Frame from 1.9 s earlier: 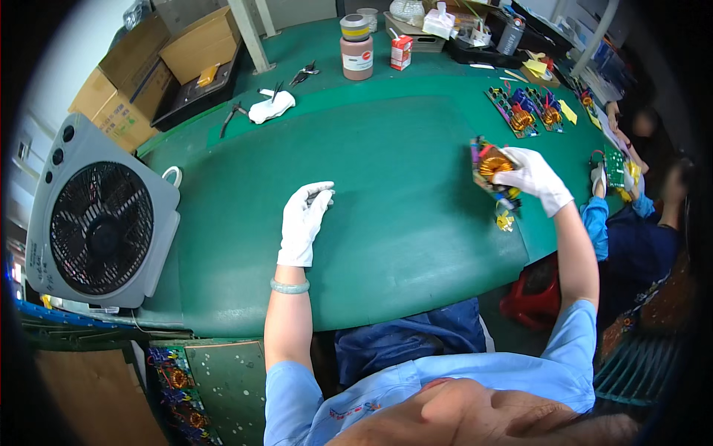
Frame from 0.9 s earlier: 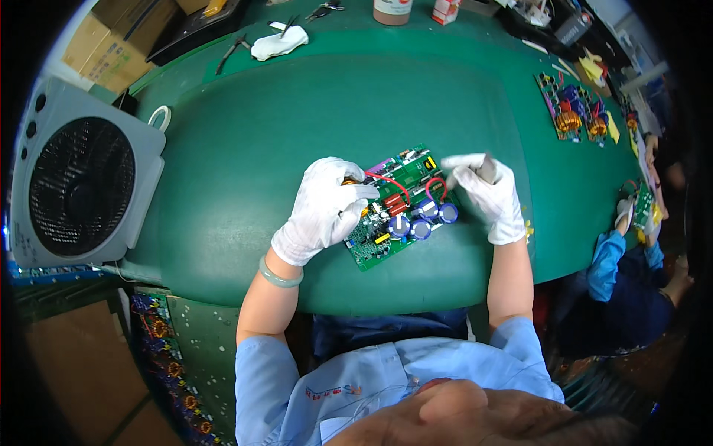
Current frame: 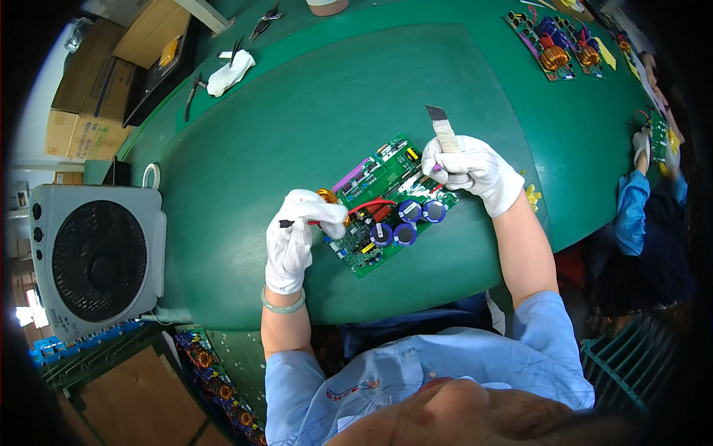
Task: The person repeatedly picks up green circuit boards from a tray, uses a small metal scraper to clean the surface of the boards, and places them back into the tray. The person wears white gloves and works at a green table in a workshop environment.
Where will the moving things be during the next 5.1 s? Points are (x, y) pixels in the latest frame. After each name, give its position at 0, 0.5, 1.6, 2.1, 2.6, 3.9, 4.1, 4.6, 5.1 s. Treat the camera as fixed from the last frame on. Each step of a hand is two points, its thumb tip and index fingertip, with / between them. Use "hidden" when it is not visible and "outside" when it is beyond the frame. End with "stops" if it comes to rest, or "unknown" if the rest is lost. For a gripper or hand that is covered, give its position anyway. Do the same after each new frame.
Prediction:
green circuit board with copper coil and blue capacitors: (382, 206) (377, 206) (385, 206) (385, 206) (375, 206) (401, 248) stops
small metal scraper with taped handle: (443, 132) (429, 136) (424, 136) (428, 133) (447, 104) (385, 189) (385, 183) (387, 178) (409, 191)
left hand: (307, 219)/(336, 220) (308, 222)/(325, 233) (339, 231)/(339, 239) (357, 235)/(344, 219) (358, 241)/(316, 186) (381, 242)/(361, 195) (380, 241)/(360, 199) stops
right hand: (442, 160)/(424, 166) (428, 164)/(418, 176) (422, 167)/(412, 176) (426, 165)/(415, 173) (434, 116)/(413, 123) (388, 211)/(408, 193) (383, 203)/(405, 192) (384, 198)/(406, 188) (414, 207)/(432, 193)

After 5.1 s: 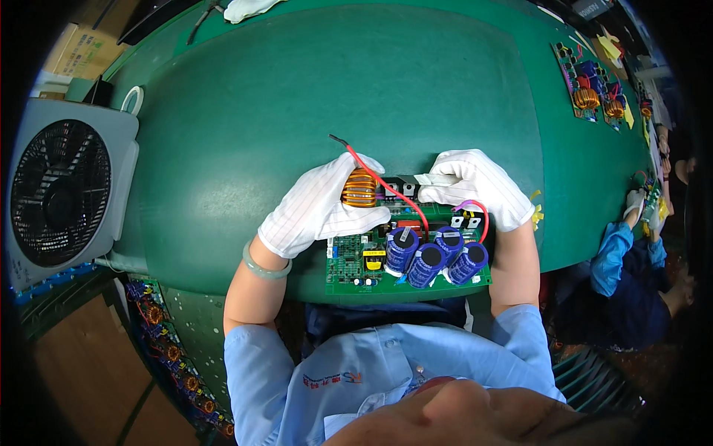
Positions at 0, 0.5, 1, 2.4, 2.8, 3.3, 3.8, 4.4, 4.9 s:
green circuit board with copper coil and blue capacitors: (405, 236) (405, 239) (406, 239) (404, 240) (403, 240) (388, 241) (376, 222) (379, 222) (390, 202)
small metal scraper with taped handle: (422, 180) (417, 170) (448, 173) (432, 161) (443, 159) (424, 188) (445, 165) (456, 169) (507, 131)
left hand: (386, 220)/(373, 173) (387, 220)/(373, 173) (381, 218)/(372, 171) (376, 221)/(373, 172) (375, 222)/(373, 174) (361, 214)/(360, 169) (363, 190)/(358, 163) (367, 194)/(367, 169) (364, 198)/(354, 147)
right hand: (425, 198)/(444, 188) (419, 185)/(439, 181) (446, 193)/(455, 181) (429, 183)/(445, 174) (431, 184)/(437, 174) (425, 224)/(427, 203) (437, 200)/(435, 189) (446, 208)/(437, 197) (483, 140)/(467, 129)

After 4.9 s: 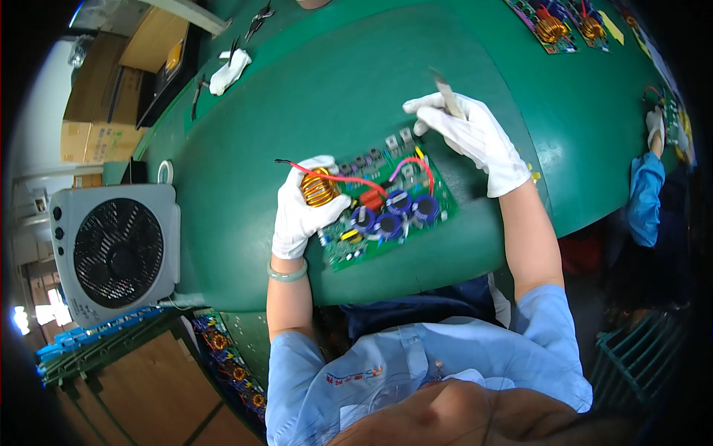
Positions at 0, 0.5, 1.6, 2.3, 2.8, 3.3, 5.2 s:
green circuit board with copper coil and blue capacitors: (377, 198) (379, 183) (371, 189) (368, 192) (369, 192) (369, 194) (358, 164)
small metal scraper with taped handle: (448, 96) (414, 125) (465, 115) (465, 84) (472, 82) (476, 153) (459, 96)
left hand: (347, 201)/(328, 162) (355, 196)/(331, 155) (361, 187)/(332, 155) (306, 170)/(320, 166) (280, 159)/(283, 141) (302, 163)/(307, 159) (311, 176)/(325, 159)
right hand: (423, 115)/(413, 111) (401, 137)/(389, 146) (445, 120)/(438, 137) (441, 90)/(437, 97) (448, 86)/(441, 94) (469, 191)/(452, 167) (438, 103)/(418, 105)

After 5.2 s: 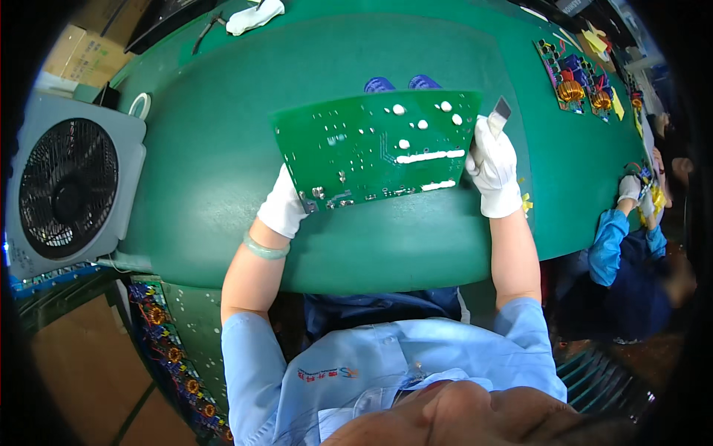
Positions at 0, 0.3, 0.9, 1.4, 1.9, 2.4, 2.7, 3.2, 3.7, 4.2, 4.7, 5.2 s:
green circuit board with copper coil and blue capacitors: (377, 147) (372, 139) (370, 143) (370, 139) (374, 138) (376, 138) (375, 136) (379, 132) stops
small metal scraper with taped handle: (497, 118) (486, 123) (448, 142) (412, 161) (398, 191) (413, 168) (404, 177) (395, 181) stops
left hand: (329, 145)/(348, 132) (322, 145)/(352, 143) (318, 142)/(337, 140) (316, 140)/(335, 142) (317, 142)/(334, 142) (320, 142)/(336, 142) (321, 140)/(338, 140) stops
right hand: (478, 117)/(454, 112) (461, 128)/(446, 116) (472, 119)/(472, 96) (426, 164)/(419, 144) (415, 190)/(408, 179) (426, 170)/(420, 152) (414, 181)/(410, 163) (408, 185)/(401, 169) (410, 184)/(403, 169) (413, 184)/(406, 165) (415, 184)/(407, 166) (412, 187)/(404, 171)

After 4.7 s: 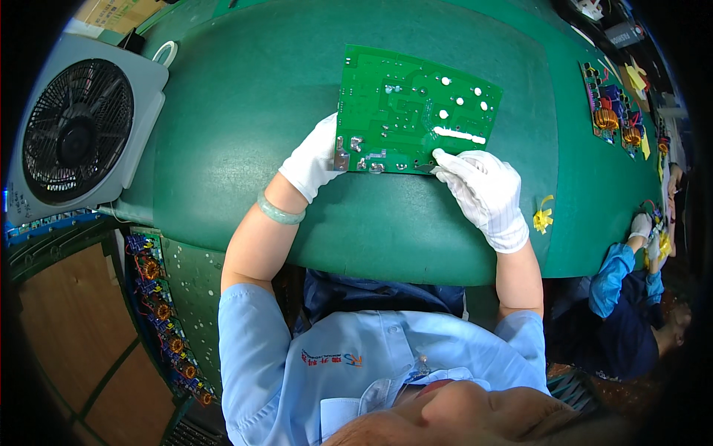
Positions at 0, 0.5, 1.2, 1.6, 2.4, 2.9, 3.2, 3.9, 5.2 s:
small metal scraper with taped handle: (430, 169) (429, 172) (405, 141) (391, 162) (392, 152) (394, 151) (396, 152) (409, 145) (386, 157)
left hand: (358, 109)/(373, 115) (358, 109)/(374, 114) (363, 107)/(381, 111) (366, 113)/(385, 114) (361, 107)/(380, 112) (364, 107)/(385, 111) (365, 107)/(385, 112) (363, 112)/(381, 115) (368, 108)/(387, 110)
right hand: (444, 175)/(441, 155) (441, 178)/(437, 159) (417, 150)/(417, 128) (405, 167)/(399, 148) (408, 159)/(404, 136) (409, 160)/(404, 137) (412, 160)/(407, 140) (423, 153)/(421, 132) (405, 163)/(390, 143)

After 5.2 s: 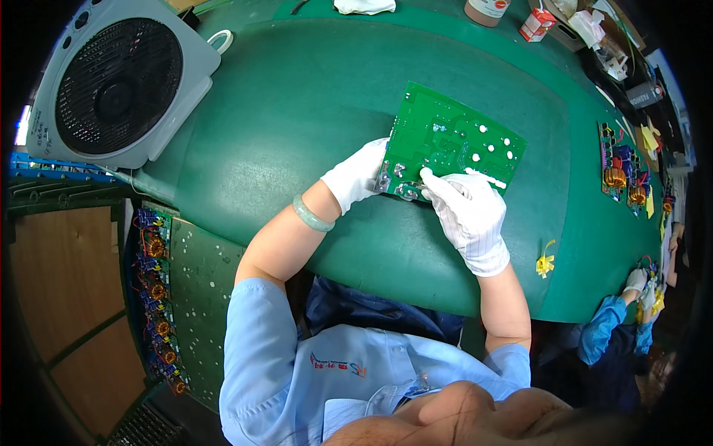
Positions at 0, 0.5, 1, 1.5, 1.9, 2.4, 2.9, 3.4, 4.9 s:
green circuit board with copper coil and blue capacitors: (451, 148) (452, 148) (444, 155) (440, 158) (439, 159) (433, 158) (432, 156) (431, 155) (424, 154)
small metal scraper with taped handle: (420, 186) (420, 187) (514, 155) (523, 158) (542, 158) (552, 163) (524, 161) (488, 159) hidden
left hand: (408, 139)/(424, 144) (406, 140)/(422, 144) (397, 140)/(411, 146) (393, 142)/(407, 147) (396, 144)/(410, 150) (391, 144)/(409, 145) (387, 138)/(410, 142) (392, 140)/(415, 145) (382, 135)/(400, 141)
right hand: (434, 194)/(427, 174) (432, 193)/(427, 175) (512, 165)/(519, 155) (522, 168)/(532, 155) (538, 158)/(542, 147) (556, 151)/(544, 160) (549, 151)/(558, 132) (489, 176)/(500, 157) (532, 175)/(529, 159)

